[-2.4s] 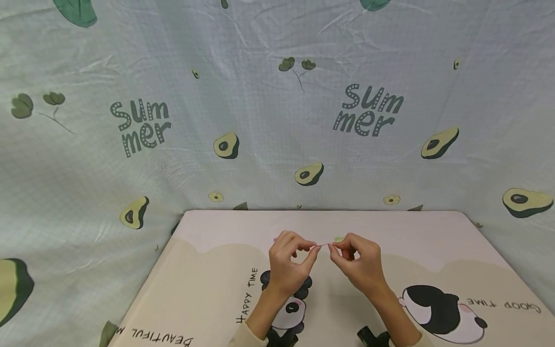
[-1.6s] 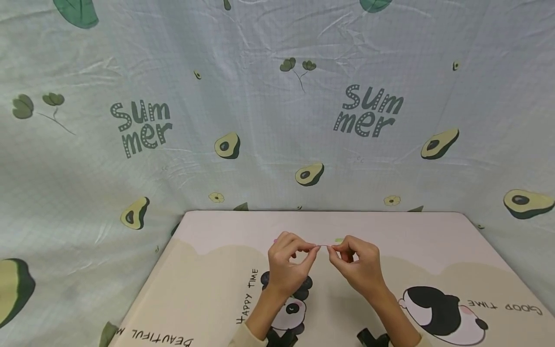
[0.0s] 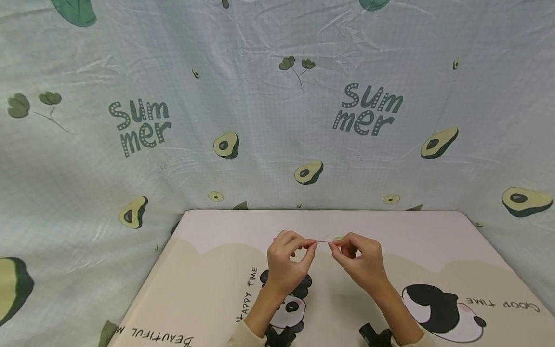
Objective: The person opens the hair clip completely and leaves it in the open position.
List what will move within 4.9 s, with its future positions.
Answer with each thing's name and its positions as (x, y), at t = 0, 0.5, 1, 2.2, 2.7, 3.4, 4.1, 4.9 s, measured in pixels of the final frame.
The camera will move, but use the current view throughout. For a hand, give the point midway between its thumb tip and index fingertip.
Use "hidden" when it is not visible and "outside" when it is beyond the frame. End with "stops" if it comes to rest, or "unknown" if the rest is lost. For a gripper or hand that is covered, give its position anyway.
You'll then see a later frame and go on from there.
pink snap hair clip: (323, 241) (323, 243) (336, 239) (344, 248) stops
left hand: (311, 243) (312, 244) (325, 241) (335, 247) (335, 246) (335, 247) (328, 241) (290, 234)
right hand: (329, 248) (330, 248) (342, 244) (349, 251) (348, 252) (349, 253) (345, 246) (309, 237)

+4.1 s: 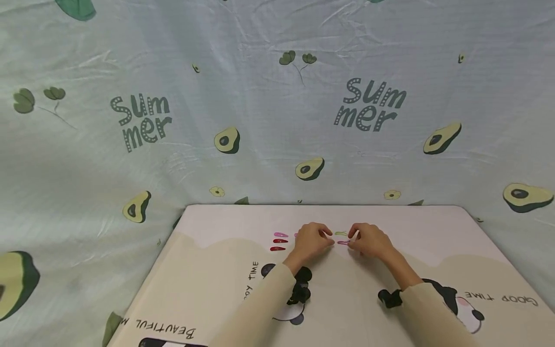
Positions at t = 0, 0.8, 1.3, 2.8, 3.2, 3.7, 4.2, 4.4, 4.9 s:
pink snap hair clip: (301, 236) (301, 236) (301, 236) (309, 234) (316, 242) (318, 245) stops
left hand: (328, 237) (291, 230) (293, 233) (299, 234) (307, 241) (309, 245) stops
right hand: (345, 242) (309, 233) (304, 236) (312, 235) (320, 243) (323, 248) stops

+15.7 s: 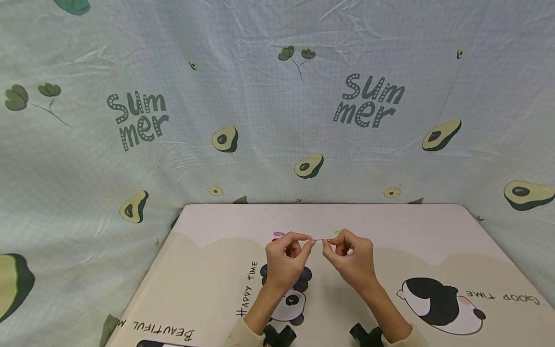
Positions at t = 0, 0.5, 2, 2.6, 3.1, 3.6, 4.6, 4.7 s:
pink snap hair clip: (319, 240) (318, 240) (320, 235) (330, 231) (346, 240) (350, 249) stops
left hand: (309, 241) (309, 240) (311, 238) (321, 234) (337, 240) (340, 247) stops
right hand: (324, 246) (322, 247) (324, 240) (335, 237) (351, 245) (354, 252) stops

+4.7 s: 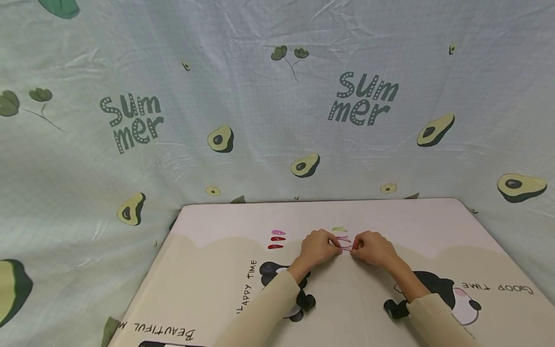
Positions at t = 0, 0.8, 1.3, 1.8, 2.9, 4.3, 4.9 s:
light pink snap hair clip: (278, 232) (278, 232) (278, 232) (278, 232) (278, 232) (298, 230) (317, 238)
left hand: (337, 249) (332, 245) (296, 227) (268, 227) (269, 231) (288, 228) (307, 237)
right hand: (350, 253) (349, 248) (335, 237) (303, 228) (280, 233) (303, 232) (320, 241)

